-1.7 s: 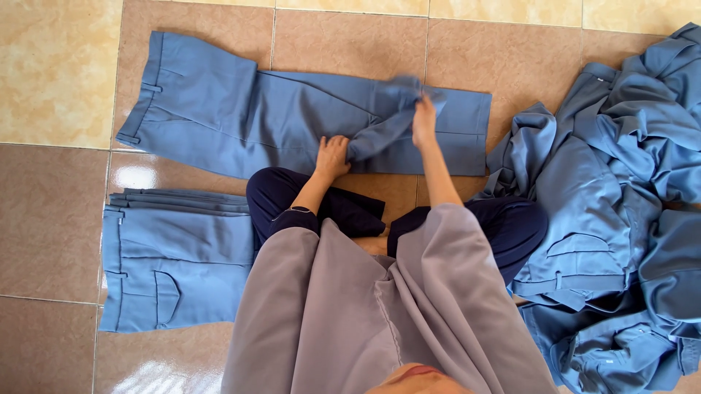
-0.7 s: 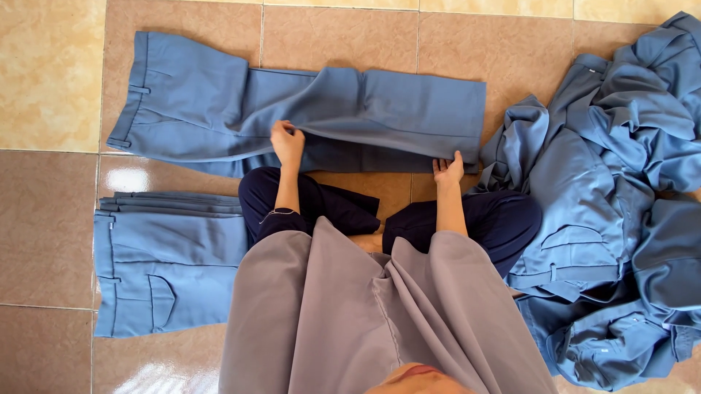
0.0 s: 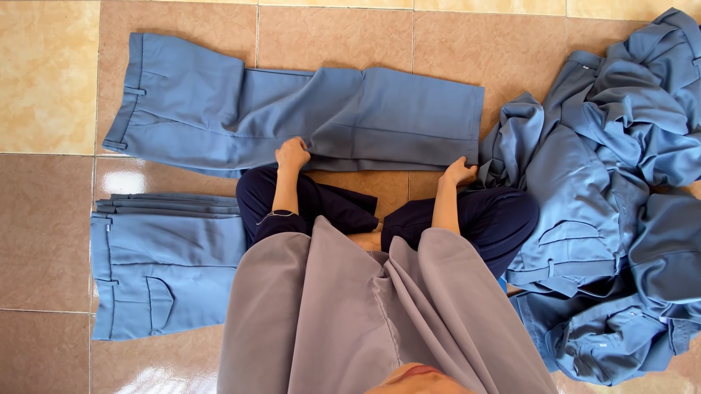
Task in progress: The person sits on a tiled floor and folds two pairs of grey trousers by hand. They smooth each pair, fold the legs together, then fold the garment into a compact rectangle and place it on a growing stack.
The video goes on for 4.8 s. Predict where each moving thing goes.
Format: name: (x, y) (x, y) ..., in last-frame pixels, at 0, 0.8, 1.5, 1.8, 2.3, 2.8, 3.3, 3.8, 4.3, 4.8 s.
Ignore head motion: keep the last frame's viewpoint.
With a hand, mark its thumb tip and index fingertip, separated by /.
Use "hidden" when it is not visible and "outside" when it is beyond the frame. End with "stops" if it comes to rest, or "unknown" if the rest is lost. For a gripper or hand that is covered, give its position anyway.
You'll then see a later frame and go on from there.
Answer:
grey-blue trousers: (296, 115) (290, 107) (301, 110) (306, 112) (308, 112) (285, 109) (270, 110) (264, 108) (254, 108) (262, 106)
left hand: (300, 151)/(305, 150) (295, 138)/(293, 135) (337, 157)/(334, 144) (342, 157)/(335, 156) (330, 156)/(316, 132) (344, 146)/(336, 137) (342, 151)/(333, 139) (302, 133)/(298, 122) (264, 134)/(235, 126) (306, 142)/(284, 126)
right hand: (465, 158)/(471, 163) (471, 125)/(477, 127) (484, 134)/(481, 142) (497, 140)/(509, 139) (505, 146)/(528, 142) (399, 156)/(393, 149) (343, 166)/(339, 161) (395, 151)/(402, 142) (367, 162)/(375, 149) (383, 151)/(385, 146)

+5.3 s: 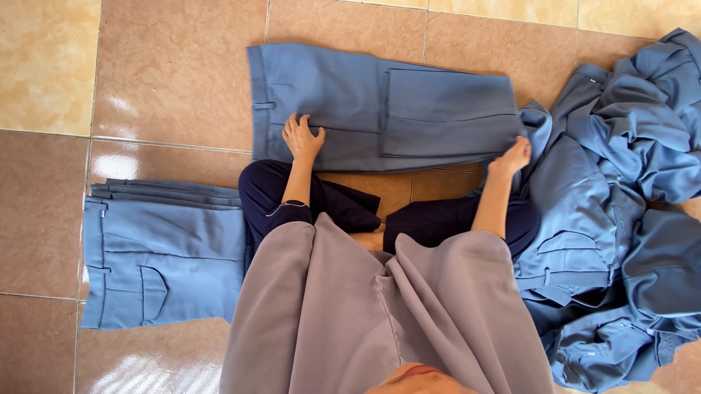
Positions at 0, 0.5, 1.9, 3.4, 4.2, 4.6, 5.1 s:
grey-blue trousers: (381, 114) (374, 114) (354, 112) (378, 108) stops
left hand: (321, 129)/(308, 116) (331, 130)/(305, 117) (334, 126)/(331, 124) (332, 128)/(323, 131) (345, 139)/(336, 132) (338, 136)/(331, 139) (338, 142)/(324, 137)
right hand: (517, 135)/(521, 133) (429, 146)/(430, 135) (347, 162)/(349, 148) (404, 157)/(410, 148) (417, 151)/(416, 147) (416, 153)/(420, 153) (417, 152)/(425, 152)

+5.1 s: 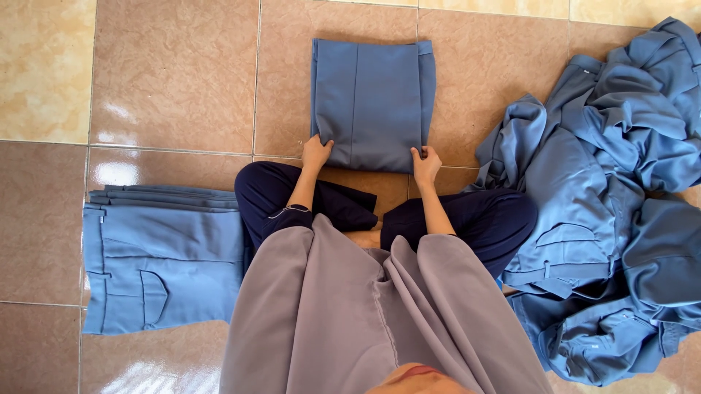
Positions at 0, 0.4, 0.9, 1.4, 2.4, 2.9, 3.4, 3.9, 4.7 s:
grey-blue trousers: (371, 106) (370, 108) (414, 104) (388, 107) (380, 108) (380, 109) (381, 107) (380, 108) (380, 113)
left hand: (334, 140)/(319, 136) (344, 140)/(328, 113) (405, 138)/(400, 130) (321, 131)/(322, 131) (325, 138)/(319, 137) (340, 142)/(327, 142) (344, 145)/(327, 142) (339, 137)/(330, 145) (331, 142)/(319, 134)
right hand: (412, 147)/(420, 147) (400, 157)/(423, 142) (437, 124)/(446, 100) (336, 167)/(337, 143) (417, 152)/(424, 149) (426, 148)/(428, 148) (419, 155)/(431, 150) (425, 146)/(429, 141) (418, 148)/(432, 140)

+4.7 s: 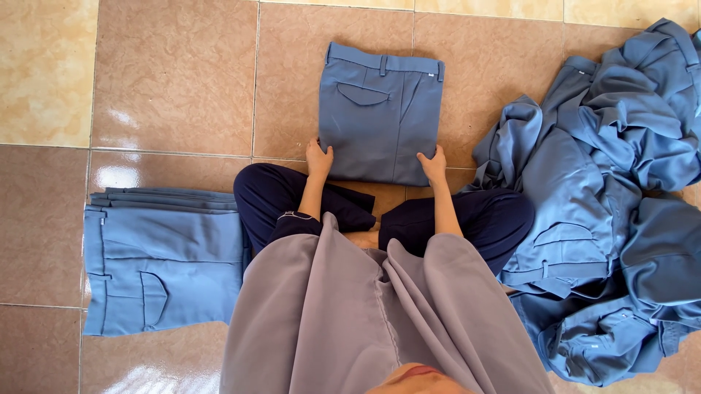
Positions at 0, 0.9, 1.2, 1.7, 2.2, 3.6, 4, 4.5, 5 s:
grey-blue trousers: (379, 117) (384, 132) (374, 121) (280, 134) (139, 224) (167, 265) (153, 268) stops
left hand: (330, 146)/(318, 138) (341, 114)/(340, 126) (317, 107)/(318, 122) (201, 159)/(214, 172) (77, 311)/(107, 316) (192, 303)/(184, 318) (180, 269)/(147, 281) (186, 263)/(153, 275) (175, 260)/(148, 274)
right hand: (417, 151)/(431, 144) (428, 132)/(430, 131) (429, 118)/(432, 115) (351, 114)/(355, 102) (206, 159)/(200, 145) (201, 216)/(196, 205) (169, 266)/(149, 247) (173, 262)/(153, 243) (169, 259)/(152, 236)

